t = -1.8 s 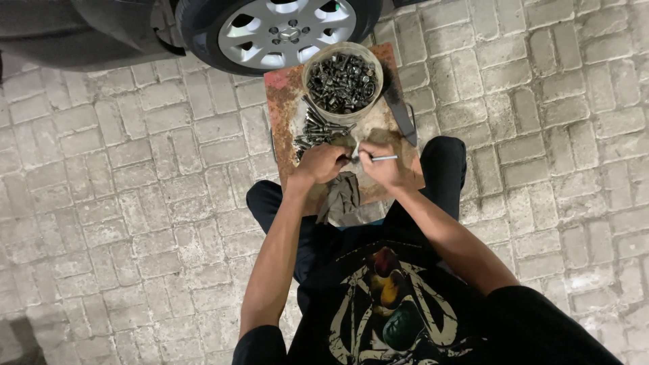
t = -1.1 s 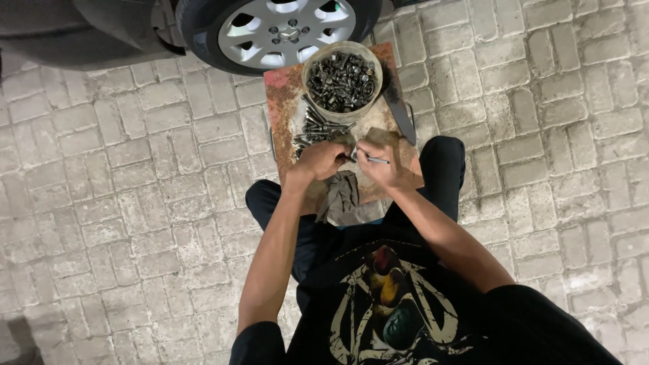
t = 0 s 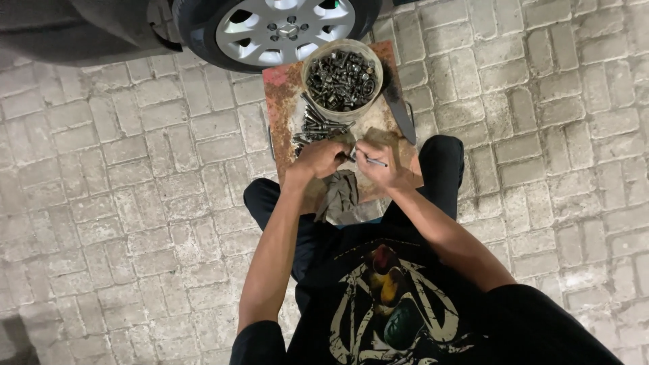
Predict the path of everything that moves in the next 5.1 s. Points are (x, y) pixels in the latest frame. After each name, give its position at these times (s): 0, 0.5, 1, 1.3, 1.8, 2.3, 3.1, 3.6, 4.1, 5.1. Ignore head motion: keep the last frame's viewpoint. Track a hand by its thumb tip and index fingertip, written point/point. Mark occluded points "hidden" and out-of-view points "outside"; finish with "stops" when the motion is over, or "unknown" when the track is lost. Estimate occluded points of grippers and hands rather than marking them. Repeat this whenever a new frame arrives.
right hand: (360, 147)/(364, 159) (360, 149)/(360, 160) (357, 148)/(364, 161) (362, 149)/(363, 158) (362, 147)/(362, 158) (362, 149)/(357, 153) (362, 154)/(348, 153) (364, 148)/(364, 158) (360, 149)/(360, 159) (358, 150)/(351, 159)

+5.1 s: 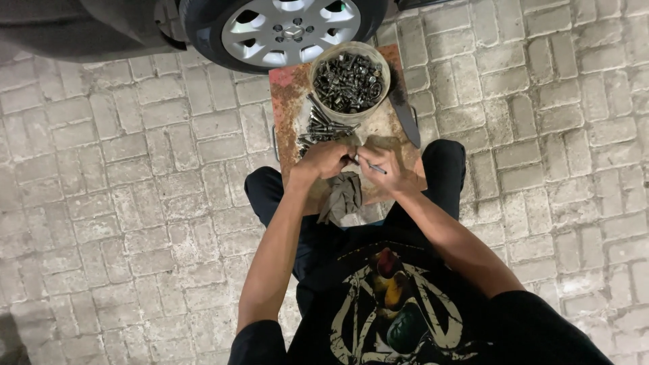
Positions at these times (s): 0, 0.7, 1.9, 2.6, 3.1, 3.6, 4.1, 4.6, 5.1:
thin silver metal tool: (372, 166) (397, 164) (389, 160) (383, 165) stops
right hand: (361, 152)/(355, 161) (378, 155)/(373, 157) (382, 157)/(381, 169) (385, 158)/(384, 168) (375, 155)/(375, 165) (374, 154)/(374, 165) (378, 156)/(379, 167) stops

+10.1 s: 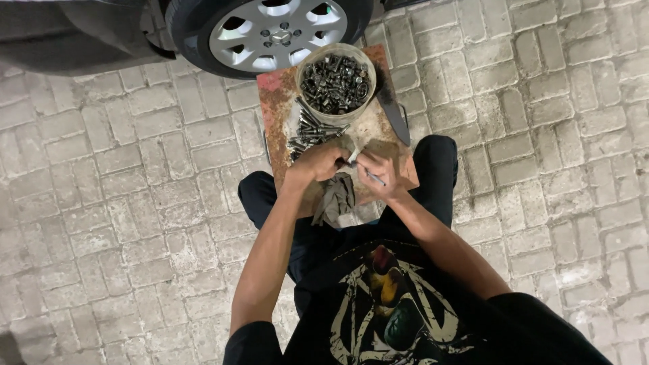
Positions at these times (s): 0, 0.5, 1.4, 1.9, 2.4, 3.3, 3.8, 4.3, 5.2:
thin silver metal tool: (370, 174) (374, 169) (377, 169) (378, 167) (377, 169) (399, 163) (389, 160) (380, 163) (379, 166)
right hand: (360, 159)/(362, 171) (363, 157)/(364, 167) (366, 154)/(368, 168) (367, 157)/(369, 169) (366, 156)/(367, 170) (393, 145)/(380, 153) (374, 155)/(370, 161) (369, 151)/(370, 164) (369, 154)/(368, 165)

